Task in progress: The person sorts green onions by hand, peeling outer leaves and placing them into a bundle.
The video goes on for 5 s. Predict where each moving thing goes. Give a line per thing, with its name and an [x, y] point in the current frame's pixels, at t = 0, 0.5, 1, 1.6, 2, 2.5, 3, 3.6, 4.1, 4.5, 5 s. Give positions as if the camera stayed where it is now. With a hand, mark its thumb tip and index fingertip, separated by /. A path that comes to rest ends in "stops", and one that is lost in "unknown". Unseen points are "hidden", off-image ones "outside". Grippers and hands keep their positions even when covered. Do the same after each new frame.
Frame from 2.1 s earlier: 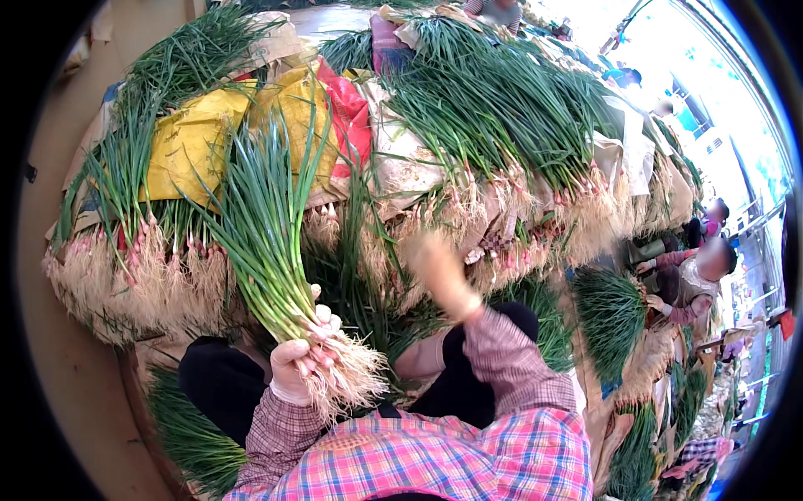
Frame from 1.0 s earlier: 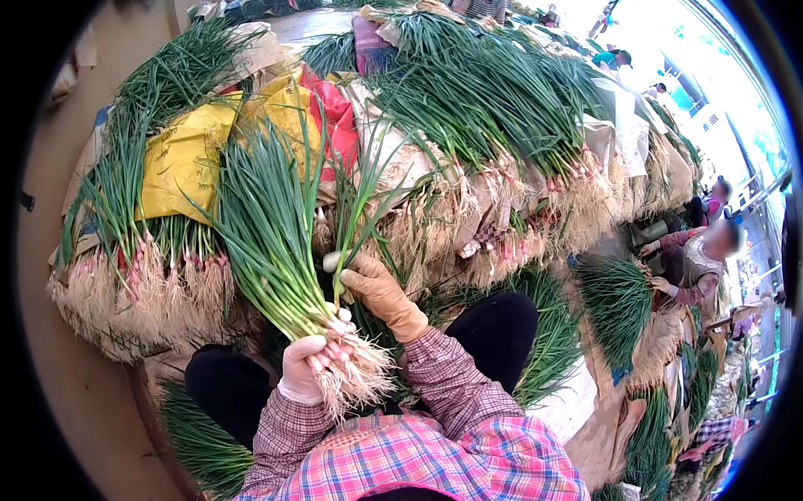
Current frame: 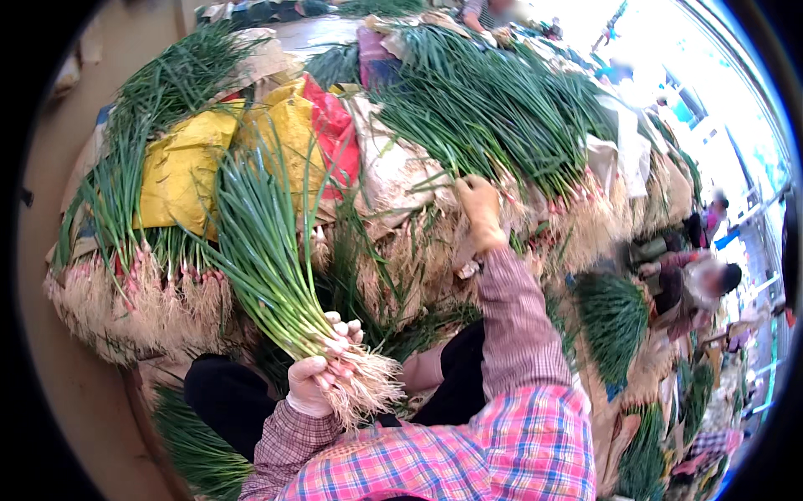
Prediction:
bundle of peeled green onions: [286, 294] [299, 302] [290, 300] [273, 297] [278, 288] [271, 294] [289, 289] [262, 297] [287, 299] [284, 306] [281, 303]
handful of unpeeled green onions: [454, 140] [454, 140] [454, 140] [454, 140] [454, 140] [454, 140] [464, 150] [442, 147] [389, 182] stops
left hand: [324, 359]/[336, 312] [344, 354]/[357, 329] [330, 354]/[352, 333] [281, 354]/[312, 325] [292, 349]/[321, 320] [283, 352]/[317, 324] [313, 356]/[336, 312] [301, 376]/[305, 316] [328, 363]/[339, 326] [323, 364]/[337, 327] [324, 366]/[340, 332]
right hand: [455, 187]/[459, 193] [354, 299]/[349, 289] [376, 294]/[364, 282] [328, 295]/[325, 308] [349, 300]/[332, 267] [329, 317]/[321, 308] [468, 195]/[506, 166] [457, 168]/[460, 153] [457, 220]/[465, 201] [404, 238]/[417, 234] [426, 211]/[427, 215]

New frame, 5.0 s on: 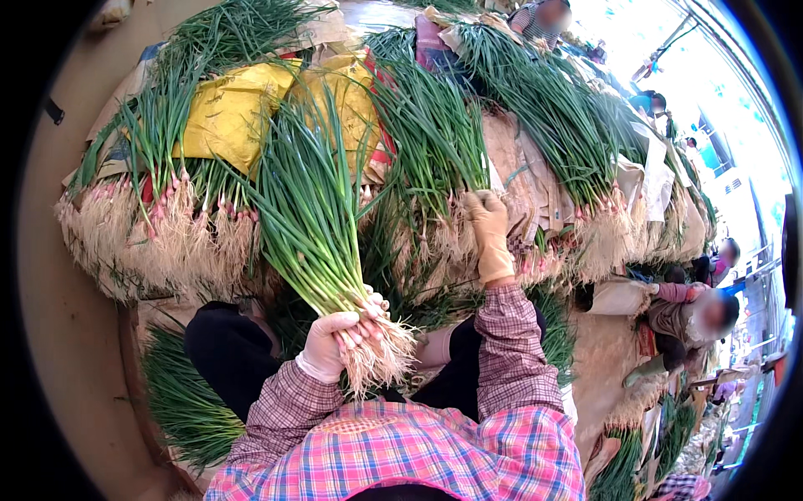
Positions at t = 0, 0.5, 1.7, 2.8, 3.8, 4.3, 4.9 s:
bundle of peeled green onions: [321, 250] [326, 260] [315, 258] [235, 252] [355, 250] stops
left hand: [353, 319]/[373, 290] [363, 319]/[385, 295] [336, 320]/[360, 289] [232, 294]/[298, 236] [397, 317]/[409, 296] [379, 323]/[395, 282] [386, 317]/[403, 289]
right hand: [470, 193]/[470, 198] [424, 228]/[425, 229] [395, 244]/[406, 232] [537, 313]/[541, 307] [416, 251]/[410, 245] [458, 197]/[469, 196] [408, 215]/[400, 212]

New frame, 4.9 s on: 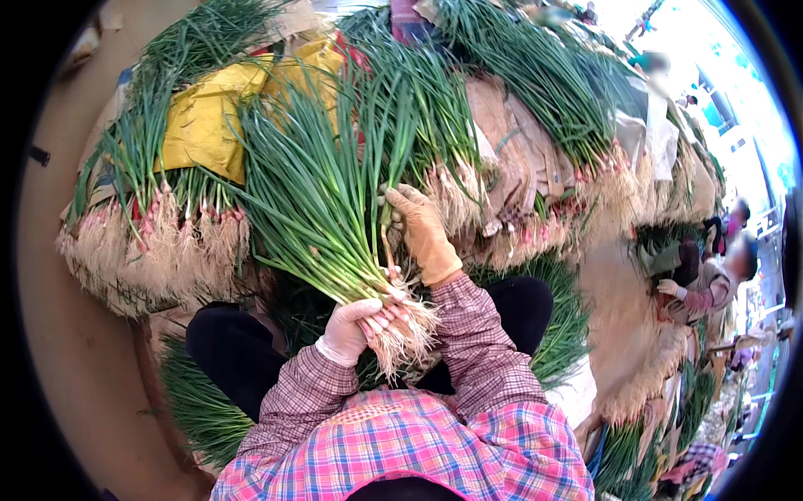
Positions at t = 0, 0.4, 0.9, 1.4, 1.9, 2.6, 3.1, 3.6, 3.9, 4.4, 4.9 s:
bundle of peeled green onions: [334, 238] [335, 242] [329, 242] [339, 240] [338, 236] [305, 246] [329, 242] [323, 245] [310, 241] [321, 238] [331, 240]
left hand: [376, 302]/[393, 271] [368, 310]/[387, 276] [369, 307]/[390, 267] [380, 306]/[398, 279] [383, 307]/[398, 284] [342, 315]/[364, 259] [372, 307]/[389, 274] [360, 310]/[381, 279] [341, 315]/[361, 275] [361, 300]/[382, 263] [374, 302]/[395, 278]
right hand: [392, 194]/[384, 191] [404, 231]/[395, 233] [431, 205]/[437, 212] [401, 241]/[397, 241] [397, 222]/[403, 222] [454, 161]/[455, 165] [392, 216]/[391, 211] [387, 233]/[380, 234] [396, 219]/[396, 225] [419, 227]/[421, 228] [399, 229]/[393, 225]

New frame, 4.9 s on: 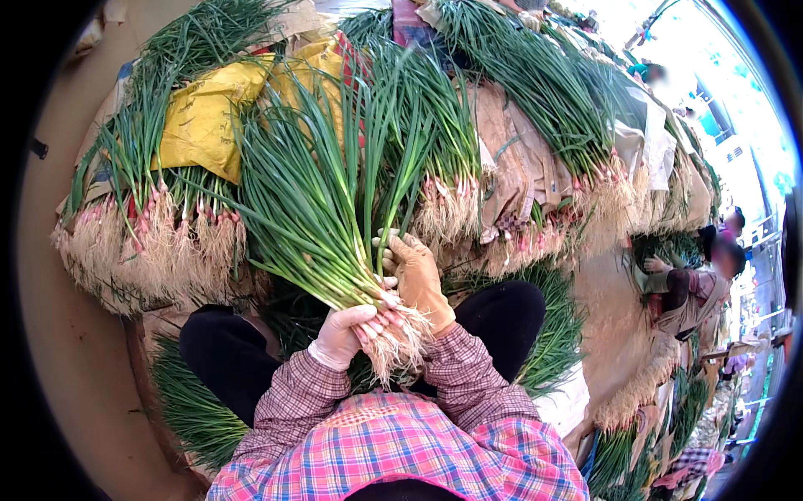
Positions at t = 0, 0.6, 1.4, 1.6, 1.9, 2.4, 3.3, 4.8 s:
bundle of peeled green onions: [324, 244] [307, 249] [302, 250] [298, 252] [278, 253] [288, 255] [280, 253] [315, 248]
left hand: [367, 307]/[388, 282] [336, 324]/[359, 263] [337, 315]/[357, 261] [328, 316]/[347, 260] [300, 323]/[323, 256] [316, 316]/[338, 257] [299, 320]/[327, 255] [347, 313]/[368, 279]
right hand: [392, 233]/[386, 229] [469, 143]/[479, 144] [439, 156]/[443, 158] [438, 160]/[441, 154] [428, 160]/[438, 151] [430, 152]/[433, 138] [385, 250]/[385, 232] [366, 238]/[360, 239]

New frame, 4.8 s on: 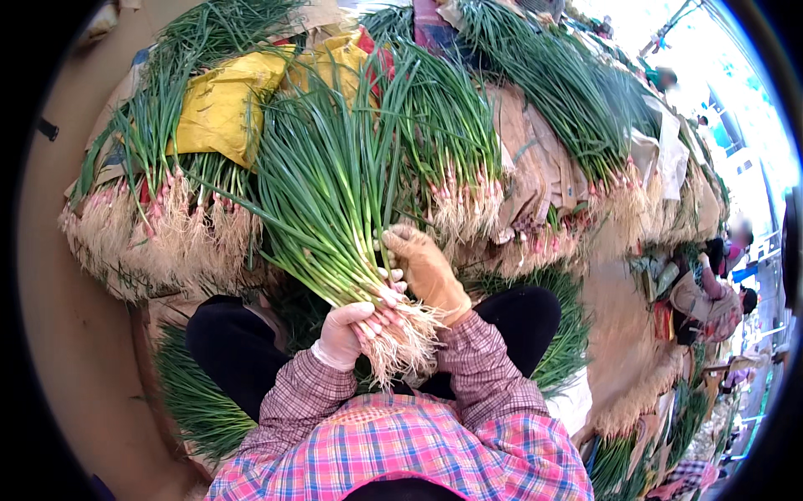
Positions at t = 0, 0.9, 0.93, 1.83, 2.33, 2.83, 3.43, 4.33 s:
bundle of peeled green onions: [336, 240] [341, 238] [343, 237] [335, 239] [278, 220] [216, 188] hidden hidden
left hand: [365, 307]/[387, 275] [371, 309]/[396, 286] [372, 310]/[396, 290] [337, 313]/[368, 269] [240, 244]/[301, 216] [166, 221]/[252, 172] unknown
right hand: [388, 233]/[381, 234] [424, 249]/[415, 254] [408, 259]/[397, 263] [415, 233]/[411, 235] [340, 171]/[359, 140] [328, 298]/[327, 289] [341, 84]/[367, 62] [312, 233]/[312, 220]

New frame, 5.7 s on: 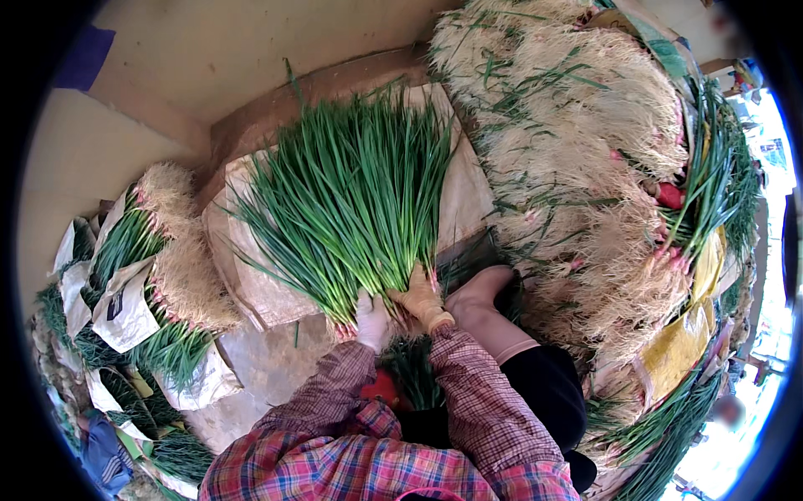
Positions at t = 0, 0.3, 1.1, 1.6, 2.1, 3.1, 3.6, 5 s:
bundle of peeled green onions: [374, 232] [373, 232] [368, 232] [386, 221] stops
single green onion: hidden hidden hidden hidden hidden hidden [638, 371] [643, 411]
left hand: [381, 290]/[378, 276] [378, 296]/[368, 284] [394, 300]/[385, 284] [386, 290]/[381, 277] [405, 289]/[410, 269] [546, 275]/[569, 266] [595, 422]/[605, 427] [603, 431]/[598, 432]
right hand: [390, 292]/[423, 259] [389, 291]/[427, 258] [392, 269]/[398, 264] [392, 265]/[395, 264] [506, 269]/[500, 256] [598, 433]/[601, 427] [602, 398]/[615, 393] [618, 438]/[611, 439]

